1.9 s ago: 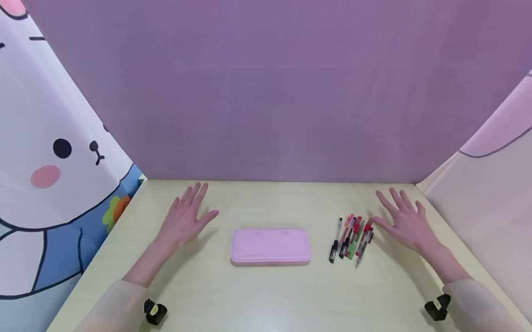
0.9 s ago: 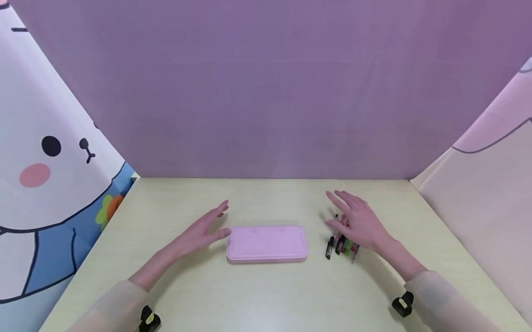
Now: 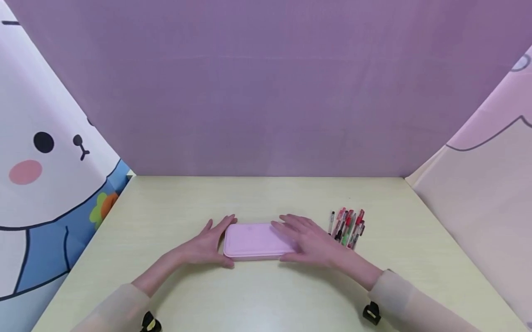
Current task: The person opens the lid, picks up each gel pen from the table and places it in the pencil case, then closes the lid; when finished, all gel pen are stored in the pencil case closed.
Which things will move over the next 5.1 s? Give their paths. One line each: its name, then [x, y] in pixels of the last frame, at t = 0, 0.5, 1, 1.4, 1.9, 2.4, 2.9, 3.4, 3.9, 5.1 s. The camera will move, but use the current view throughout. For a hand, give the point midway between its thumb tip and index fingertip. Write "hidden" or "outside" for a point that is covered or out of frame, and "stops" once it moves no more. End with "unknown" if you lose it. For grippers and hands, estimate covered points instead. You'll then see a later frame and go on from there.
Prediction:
right hand: [275, 241] [269, 242] [269, 244] [269, 243] [269, 243] [266, 243] [259, 243] [260, 243] [260, 243] [262, 235]

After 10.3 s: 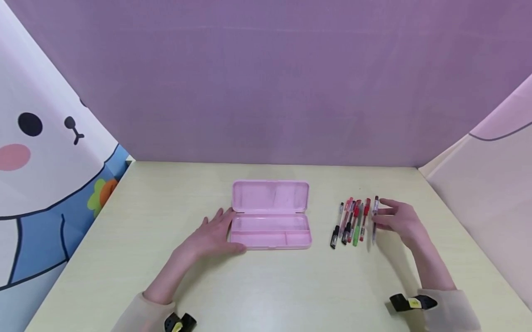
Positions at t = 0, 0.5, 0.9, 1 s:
purple-capped gel pen: [375, 219] [364, 206] [340, 193] [331, 191]
right hand: [376, 210] [362, 196] [339, 181] [331, 179]

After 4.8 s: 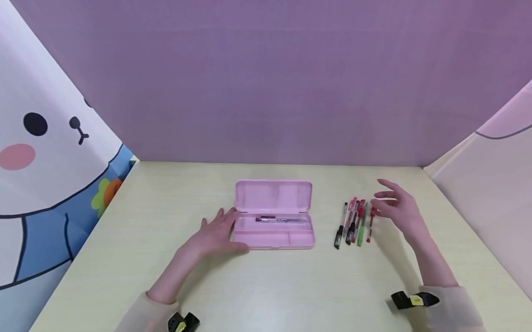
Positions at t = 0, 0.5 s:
right hand: [374, 189] [372, 204]

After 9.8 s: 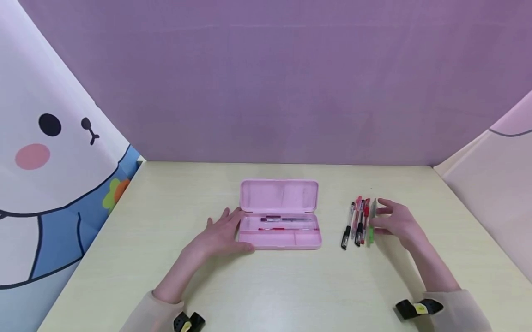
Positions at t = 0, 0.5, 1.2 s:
green gel pen: [372, 222] [374, 209] [348, 190]
right hand: [375, 212] [374, 200] [347, 182]

